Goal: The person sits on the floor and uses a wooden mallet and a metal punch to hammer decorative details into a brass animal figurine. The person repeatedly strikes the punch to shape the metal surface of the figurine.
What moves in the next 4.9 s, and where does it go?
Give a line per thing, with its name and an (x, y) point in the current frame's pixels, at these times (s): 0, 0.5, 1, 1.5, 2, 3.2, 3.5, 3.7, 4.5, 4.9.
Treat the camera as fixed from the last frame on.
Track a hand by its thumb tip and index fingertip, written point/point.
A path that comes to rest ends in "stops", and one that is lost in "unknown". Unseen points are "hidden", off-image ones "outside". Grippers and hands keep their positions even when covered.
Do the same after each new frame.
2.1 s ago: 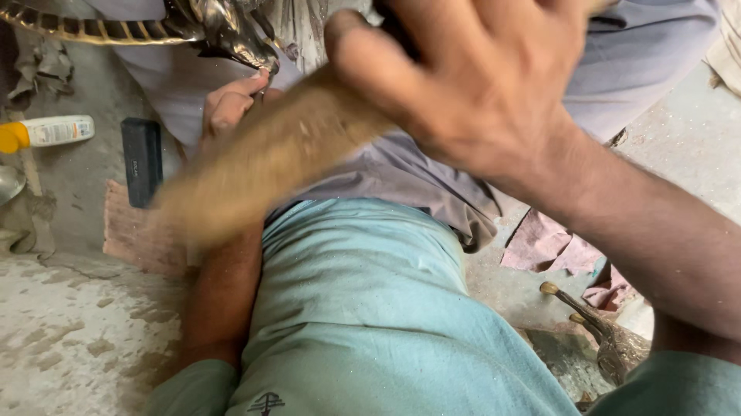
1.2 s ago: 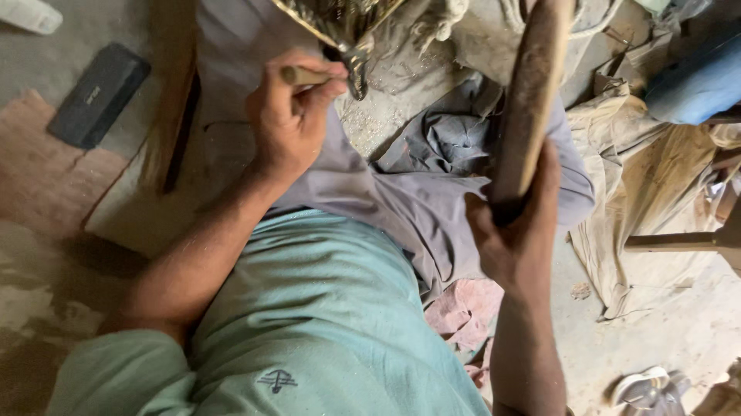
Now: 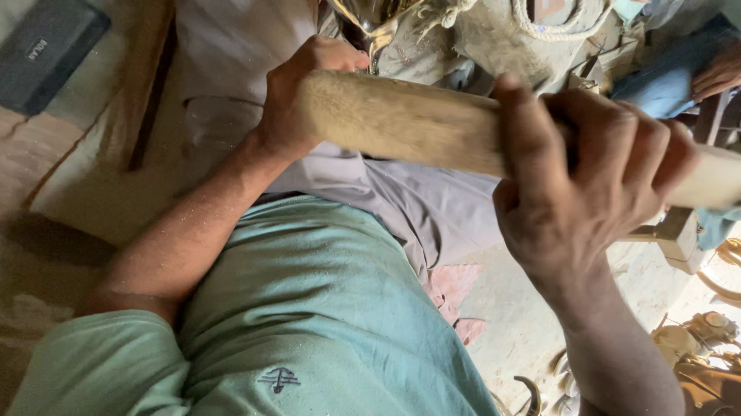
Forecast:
flat wooden mallet: (521, 141) (518, 137) (522, 139) (528, 143) (534, 140) (485, 174) (519, 169) (548, 144) (510, 216) (554, 198)
metal punch: hidden hidden hidden hidden hidden (340, 103) (340, 113) (305, 92) (601, 8) (542, 42)
engraved brass horned animal figurine: (370, 14) (370, 14) (370, 14) (370, 14) (370, 14) (370, 14) (370, 14) (370, 14) (370, 14) outside
left hand: (365, 82)/(358, 61) (364, 90)/(363, 60) (361, 92)/(360, 65) (359, 98)/(363, 72) (362, 101)/(366, 77) (367, 102)/(367, 83) (370, 101)/(358, 90) (352, 84)/(333, 71) (595, 40)/(551, 8) (547, 77)/(487, 61)
right hand: (523, 121)/(527, 82) (508, 113)/(518, 74) (498, 109)/(507, 83) (507, 114)/(512, 89) (508, 102)/(513, 80) (494, 133)/(516, 102) (520, 128)/(529, 106) (551, 144)/(562, 117) (477, 247)/(508, 191) (524, 227)/(561, 149)

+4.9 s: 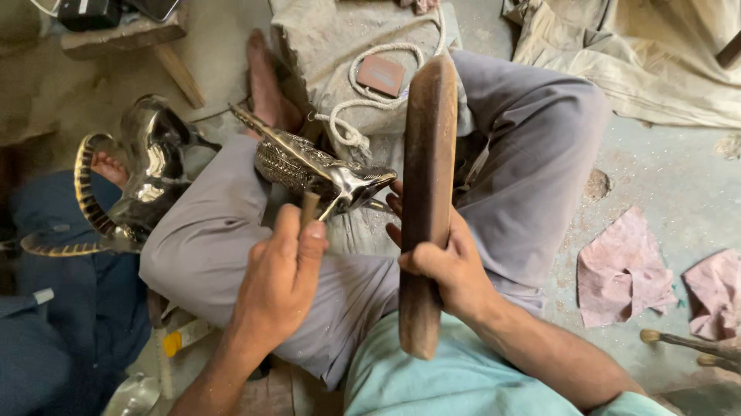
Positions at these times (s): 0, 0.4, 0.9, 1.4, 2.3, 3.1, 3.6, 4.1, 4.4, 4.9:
flat wooden mallet: (426, 214) (468, 173) (434, 197) (445, 238) (588, 223) (577, 257) (535, 274) (526, 259) (553, 234) (565, 181)
metal punch: (308, 214) (352, 249) (408, 289) (352, 278) (435, 223) (448, 239) (423, 248) (398, 240) (369, 195) (427, 203)
engraved brass horned animal figurine: (310, 173) (332, 184) (349, 223) (360, 197) stops
left hand: (318, 224)/(306, 236) (369, 260)/(381, 270) (429, 312)/(399, 282) (385, 292)/(367, 278) (417, 238)/(444, 207) (419, 253)/(445, 229) (402, 251)/(431, 229) (383, 251)/(403, 232) (396, 226)/(371, 188) (433, 230)/(422, 187)
right hand: (416, 253)/(407, 187) (441, 238)/(424, 157) (457, 267)/(402, 189) (467, 308)/(438, 238) (555, 270)/(579, 230) (538, 290)/(566, 249) (541, 290)/(562, 257) (560, 272)/(564, 235) (555, 258)/(567, 210) (576, 199)/(579, 150)

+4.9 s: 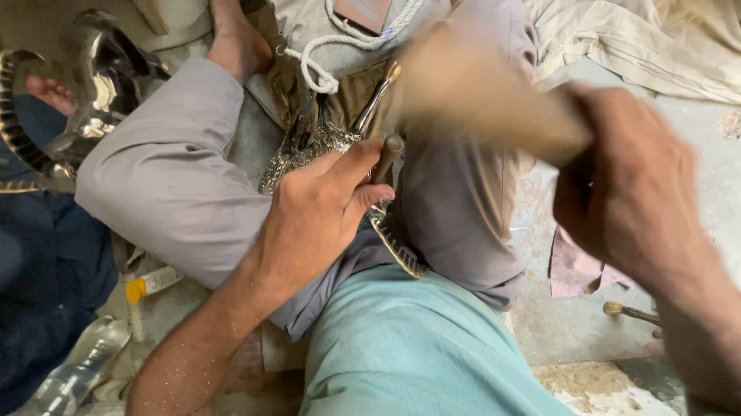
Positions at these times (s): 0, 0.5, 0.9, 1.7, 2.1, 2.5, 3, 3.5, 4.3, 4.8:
flat wooden mallet: (556, 133) (558, 141) (550, 155) (536, 187) (534, 208) (539, 226) (540, 237) (525, 245) (595, 274) (573, 254)
metal punch: (386, 162) (377, 177) (381, 187) (379, 194) (390, 198) (395, 208) (401, 178) (422, 205) (430, 204) (431, 209)
left hand: (394, 194)/(379, 142) (395, 192)/(378, 149) (392, 206)/(382, 162) (381, 207)/(385, 174) (380, 216)/(387, 183) (377, 221)/(393, 192) (399, 207)/(409, 161) (408, 216)/(431, 190) (394, 210)/(435, 199) (392, 216)/(429, 199)
right hand: (569, 155)/(575, 90) (583, 155)/(574, 99) (567, 162)/(566, 106) (549, 198)/(568, 150) (537, 218)/(558, 178) (544, 244)/(565, 202) (513, 282)/(535, 237) (505, 272)/(546, 240) (488, 274)/(515, 258) (486, 268)/(516, 246)

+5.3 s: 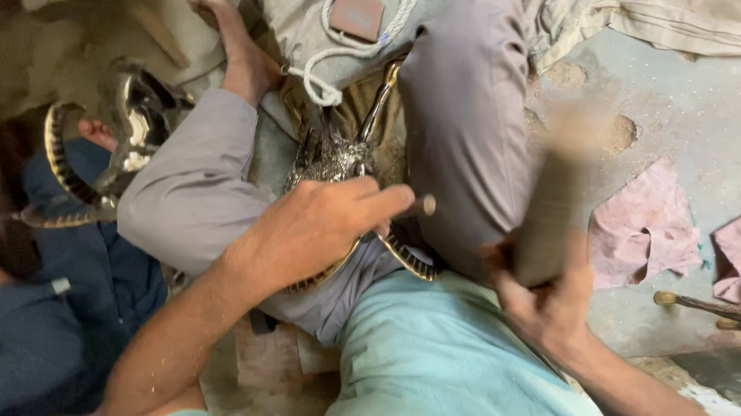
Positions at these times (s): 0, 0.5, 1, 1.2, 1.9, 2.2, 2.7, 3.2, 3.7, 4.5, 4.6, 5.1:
flat wooden mallet: (544, 225) (522, 226) (566, 164) (556, 123) (435, 112) (445, 114) (466, 152) (498, 138) (440, 133) (447, 157) (435, 157) (426, 151)
metal punch: (413, 208) (409, 210) (273, 207) (291, 194) (318, 206) (321, 207) (297, 222) (272, 237) (324, 240) hidden hidden hidden
left hand: (383, 221)/(404, 200) (377, 226)/(400, 198) (307, 208)/(272, 191) (325, 205)/(291, 200) (336, 205)/(311, 195) (337, 208)/(310, 196) (350, 234)/(330, 219) (305, 222)/(273, 225) (341, 213)/(322, 212) (350, 219)/(329, 218) (337, 228)/(319, 216) (344, 214)/(321, 211)
right hand: (488, 258)/(514, 238) (492, 259)/(528, 227) (515, 216)/(546, 181) (512, 193)/(538, 137) (465, 107)/(418, 60) (462, 111)/(430, 75) (470, 126)/(456, 102) (523, 129)/(502, 102) (483, 109)/(442, 77) (474, 159)/(424, 116) (483, 161)/(436, 115) (465, 164)/(412, 98)

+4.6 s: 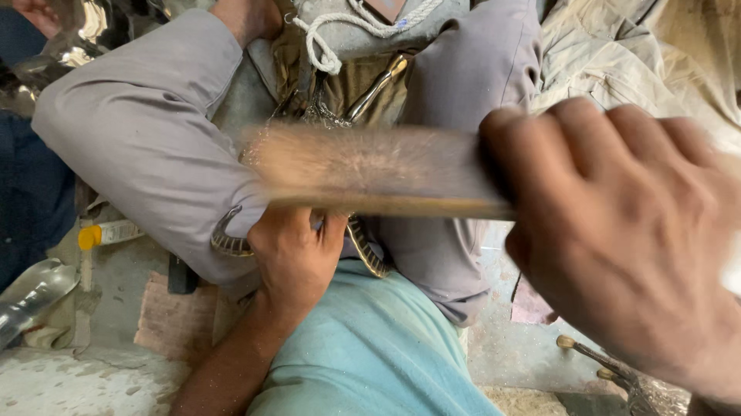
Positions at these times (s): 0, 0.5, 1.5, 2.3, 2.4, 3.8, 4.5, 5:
flat wooden mallet: (486, 173) (490, 165) (510, 205) (571, 179) (586, 166) (596, 181) (596, 211) (517, 186)
metal punch: hidden hidden hidden (362, 163) (367, 160) (378, 178) (337, 157) (365, 191)
left hand: (338, 208)/(325, 190) (349, 196)/(327, 186) (349, 216)/(333, 197) (381, 185)/(364, 135) (386, 185)/(374, 137) (385, 199)/(376, 162) (371, 190)/(350, 154) (373, 208)/(376, 171)
right hand: (527, 192)/(512, 134) (517, 191)/(506, 109) (526, 208)/(522, 161) (573, 198)/(592, 164) (570, 181)/(598, 135) (557, 186)/(569, 158) (551, 228)/(582, 198) (536, 207)/(547, 166)

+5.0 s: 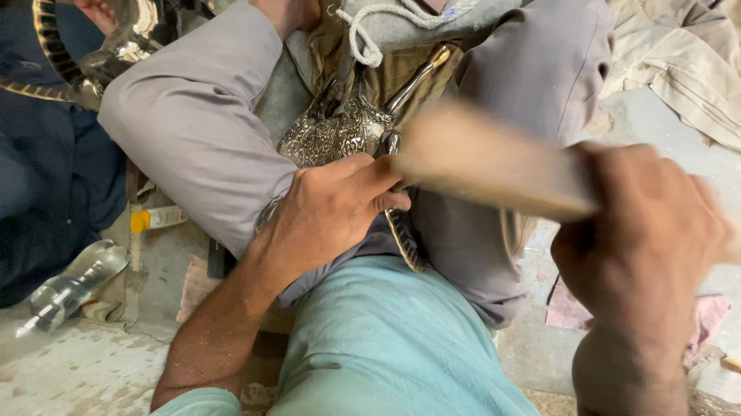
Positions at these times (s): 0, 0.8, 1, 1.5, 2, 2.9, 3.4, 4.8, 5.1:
flat wooden mallet: (562, 185) (625, 199) (571, 207) (565, 194) (666, 169) (653, 159) (646, 130) (524, 250) (397, 233)
metal punch: (399, 184) (419, 176) (402, 183) (386, 171) (369, 158) (325, 114) (397, 132) (327, 118) (330, 214)
left hand: (406, 201)/(412, 164) (401, 197)/(418, 166) (408, 197)/(406, 169) (406, 196)/(402, 165) (390, 186)/(375, 150) (349, 142)/(333, 114) (403, 171)/(398, 116) (339, 146)/(318, 142) (335, 194)/(331, 204)
right hand: (580, 207)/(598, 164) (583, 217)/(596, 181) (590, 212)/(605, 174) (592, 201)/(591, 175) (602, 186)/(646, 152) (604, 207)/(644, 180) (573, 161)/(636, 99) (473, 291)/(486, 253) (382, 280)/(375, 223)

